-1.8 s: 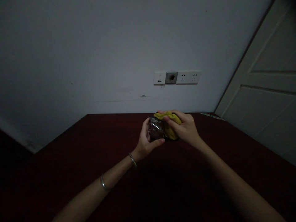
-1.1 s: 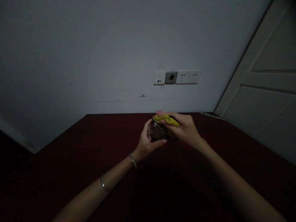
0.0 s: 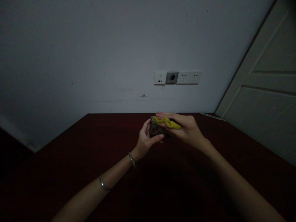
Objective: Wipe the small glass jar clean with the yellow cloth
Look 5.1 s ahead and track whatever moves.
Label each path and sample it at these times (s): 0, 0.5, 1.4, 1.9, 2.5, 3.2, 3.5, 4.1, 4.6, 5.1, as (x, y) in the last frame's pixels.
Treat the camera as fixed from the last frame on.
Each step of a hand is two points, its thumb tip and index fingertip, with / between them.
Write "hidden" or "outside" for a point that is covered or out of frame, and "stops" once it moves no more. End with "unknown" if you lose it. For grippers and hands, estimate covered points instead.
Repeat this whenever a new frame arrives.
small clear glass jar: (157, 127) (153, 124) (152, 123) (152, 125) (157, 125) (154, 124) (153, 124) (157, 124) (156, 125) (159, 122)
yellow cloth: (168, 123) (173, 125) (168, 131) (164, 130) (172, 122) (174, 123) (173, 127) (169, 119) (165, 122) (170, 118)
left hand: (163, 137)/(155, 120) (161, 133)/(153, 117) (160, 134)/(151, 117) (164, 135)/(153, 118) (163, 134)/(156, 120) (161, 132)/(154, 121) (160, 131)/(154, 121) (163, 131)/(160, 124) (161, 125)/(160, 124) (163, 129)/(162, 121)
right hand: (163, 127)/(157, 118) (166, 122)/(162, 116) (163, 136)/(157, 128) (163, 133)/(153, 124) (168, 125)/(162, 115) (168, 121)/(165, 115) (166, 129)/(162, 121) (165, 122)/(160, 112) (158, 137)/(157, 109) (160, 130)/(163, 104)

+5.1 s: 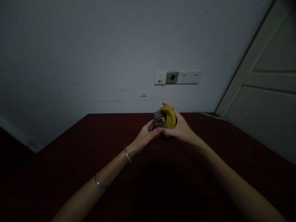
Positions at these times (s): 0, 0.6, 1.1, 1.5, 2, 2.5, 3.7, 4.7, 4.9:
small clear glass jar: (159, 121) (158, 122) (158, 122) (156, 122) (152, 121) (155, 127) (153, 121) (156, 124) (153, 121)
yellow cloth: (169, 117) (168, 120) (169, 119) (169, 120) (167, 125) (163, 125) (164, 127) (167, 123) (164, 129)
left hand: (163, 129)/(162, 120) (164, 133)/(155, 114) (164, 133)/(154, 114) (164, 132)/(153, 115) (160, 128)/(151, 115) (167, 137)/(154, 117) (161, 130)/(151, 118) (163, 133)/(154, 120) (159, 130)/(151, 120)
right hand: (160, 130)/(162, 104) (164, 117)/(160, 107) (167, 115)/(162, 107) (161, 126)/(162, 112) (161, 127)/(158, 118) (164, 128)/(155, 118) (161, 131)/(154, 121) (166, 125)/(159, 116) (161, 133)/(154, 123)

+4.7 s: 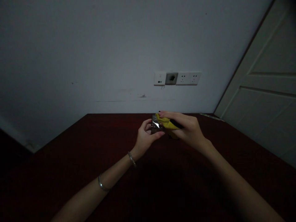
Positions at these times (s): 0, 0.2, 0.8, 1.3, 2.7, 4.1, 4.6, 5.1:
yellow cloth: (168, 123) (166, 129) (169, 123) (170, 131) (169, 122) (169, 121) (173, 120) (170, 124)
left hand: (164, 133)/(155, 120) (160, 130)/(152, 120) (166, 136)/(155, 120) (163, 134)/(153, 121) (163, 128)/(159, 122) (167, 135)/(155, 116) (168, 138)/(154, 117) (164, 135)/(150, 116)
right hand: (167, 125)/(160, 116) (163, 133)/(155, 124) (166, 127)/(160, 116) (163, 132)/(158, 125) (161, 139)/(159, 109) (159, 128)/(158, 110) (169, 111)/(165, 107) (170, 122)/(161, 114)

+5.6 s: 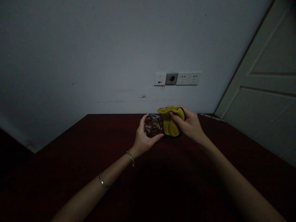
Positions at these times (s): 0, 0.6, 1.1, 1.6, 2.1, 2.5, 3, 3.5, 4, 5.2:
small clear glass jar: (153, 125) (155, 127) (153, 125) (154, 125) (151, 123) (153, 126) (152, 126) (150, 124) (151, 127) (154, 132)
yellow cloth: (172, 121) (165, 125) (173, 127) (166, 123) (174, 125) (165, 125) (175, 128) (175, 129) (175, 118) (176, 118)
left hand: (163, 135)/(149, 115) (165, 138)/(153, 116) (162, 134)/(150, 116) (163, 133)/(151, 116) (160, 130)/(149, 116) (164, 134)/(152, 116) (161, 133)/(150, 118) (155, 128)/(152, 121) (140, 118)/(159, 125) (147, 118)/(164, 133)
right hand: (171, 113)/(167, 109) (164, 129)/(156, 121) (167, 120)/(165, 117) (166, 128)/(156, 117) (170, 120)/(164, 114) (167, 128)/(155, 118) (172, 122)/(164, 117) (169, 120)/(165, 117) (178, 105)/(173, 104) (174, 112)/(170, 105)

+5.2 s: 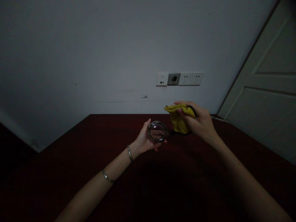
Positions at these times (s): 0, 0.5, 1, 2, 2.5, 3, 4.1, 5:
small clear glass jar: (157, 132) (158, 134) (157, 135) (154, 128) (159, 134) (157, 130) (157, 134) (153, 127)
yellow cloth: (180, 118) (166, 129) (166, 135) (163, 145) (170, 133) (164, 139) (171, 136) (166, 136)
left hand: (149, 119)/(167, 134) (154, 121)/(166, 134) (156, 122)/(165, 135) (148, 118)/(161, 128) (154, 123)/(166, 135) (154, 122)/(163, 131) (153, 123)/(163, 134) (147, 117)/(159, 127)
right hand: (178, 112)/(173, 105) (169, 133)/(161, 124) (167, 141)/(160, 130) (166, 146)/(159, 137) (173, 136)/(164, 126) (164, 143)/(155, 136) (174, 136)/(163, 130) (173, 136)/(163, 132)

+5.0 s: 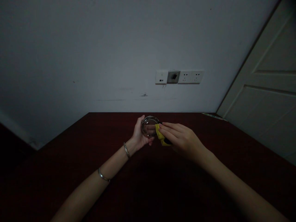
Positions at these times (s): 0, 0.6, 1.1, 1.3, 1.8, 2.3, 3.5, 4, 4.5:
small clear glass jar: (150, 126) (152, 128) (152, 132) (151, 130) (149, 128) (150, 126) (158, 128) (158, 126) (155, 127)
yellow cloth: (162, 136) (161, 145) (171, 132) (171, 135) (167, 139) (171, 137) (158, 142) (156, 144) (158, 145)
left hand: (144, 116)/(156, 126) (146, 118)/(159, 128) (148, 120)/(163, 136) (146, 119)/(162, 132) (144, 118)/(158, 127) (143, 118)/(158, 125) (155, 121)/(161, 130) (152, 118)/(160, 128) (149, 119)/(157, 126)
right hand: (169, 136)/(159, 132) (168, 146)/(155, 140) (170, 133)/(162, 125) (169, 135)/(162, 128) (169, 140)/(158, 133) (172, 137)/(161, 130) (162, 142)/(154, 137) (158, 144)/(152, 141) (159, 146)/(154, 142)

